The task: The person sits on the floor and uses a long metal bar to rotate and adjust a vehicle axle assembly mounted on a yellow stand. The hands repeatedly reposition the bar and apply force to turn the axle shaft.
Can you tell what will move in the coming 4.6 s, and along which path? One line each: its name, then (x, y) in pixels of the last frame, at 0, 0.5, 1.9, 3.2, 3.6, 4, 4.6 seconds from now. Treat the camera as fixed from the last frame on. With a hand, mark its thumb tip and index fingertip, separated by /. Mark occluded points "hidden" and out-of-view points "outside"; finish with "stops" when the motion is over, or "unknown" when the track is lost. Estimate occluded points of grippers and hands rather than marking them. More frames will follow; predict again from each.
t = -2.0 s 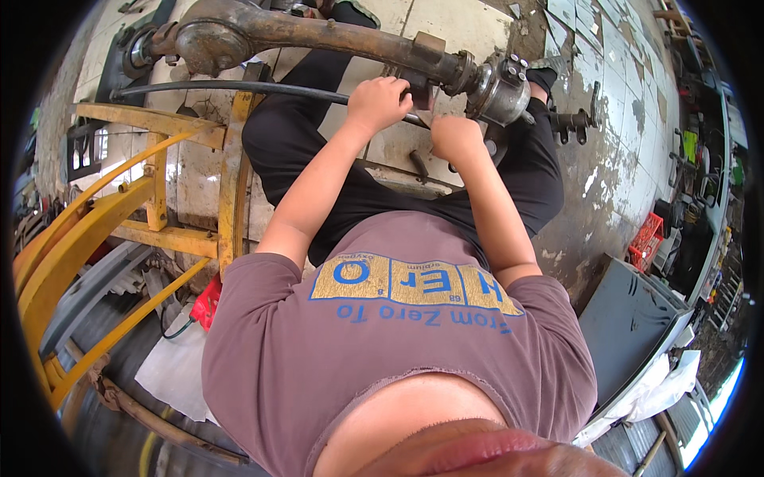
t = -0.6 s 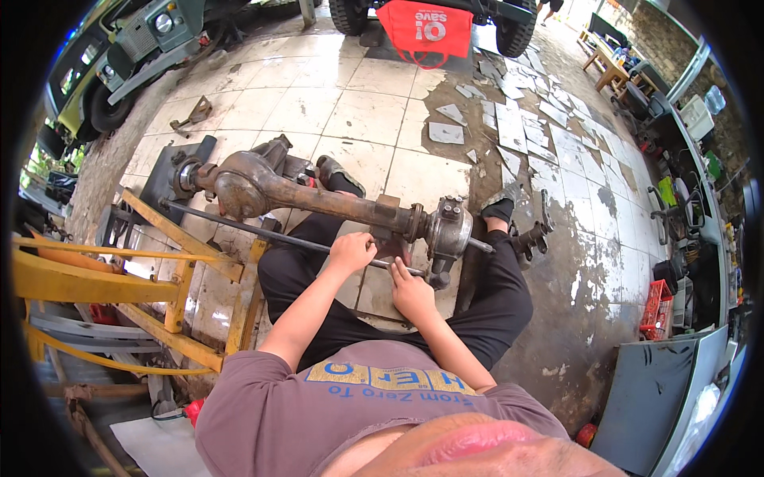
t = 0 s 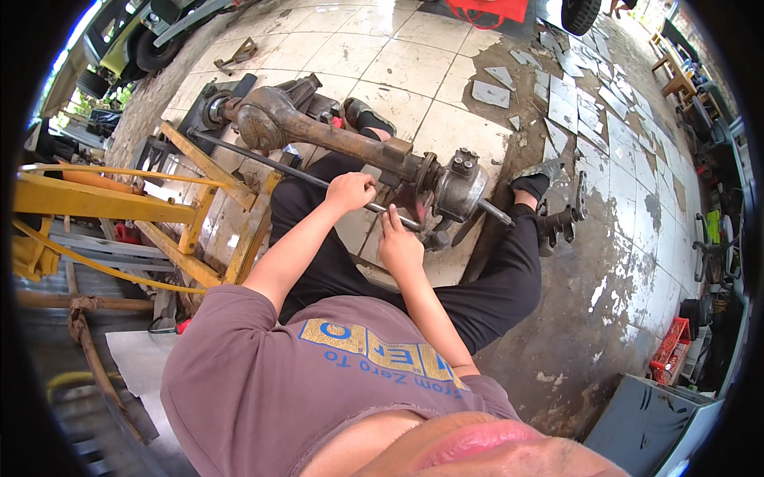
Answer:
small piece of brown sandpaper: (389, 207) (393, 201) (404, 204) (405, 210) (430, 239) (435, 235) (409, 213)
left hand: (371, 188)/(371, 184) (377, 184)/(376, 178) (393, 196)/(392, 189) (390, 196)/(389, 189) (389, 218)/(395, 201) (397, 226)/(398, 218) (382, 184)/(384, 176)
right hand: (384, 235)/(386, 214) (393, 242)/(393, 205) (401, 241)/(403, 203) (402, 249)/(404, 214) (426, 227)/(447, 206) (431, 241)/(458, 226) (412, 253)/(410, 217)

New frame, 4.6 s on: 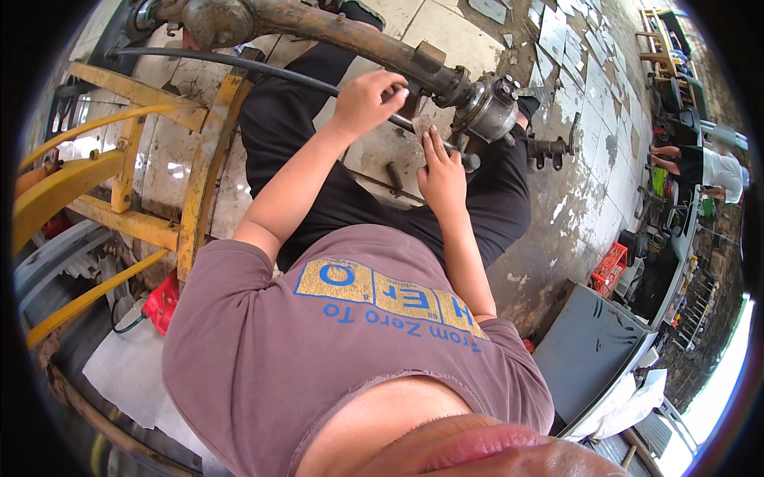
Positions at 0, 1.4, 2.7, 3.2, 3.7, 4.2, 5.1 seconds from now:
small piece of brown sandpaper: (425, 126) (429, 125) (396, 116) (385, 108) (384, 99) (388, 105) (392, 108)
left hand: (404, 94)/(404, 84) (389, 93)/(385, 83) (369, 82)/(365, 74) stops
right hand: (426, 170)/(428, 132) (411, 165)/(428, 128) (389, 167)/(397, 121) (382, 163)/(386, 117) (381, 149)/(387, 103) (383, 158)/(390, 110) (384, 151)/(395, 109)

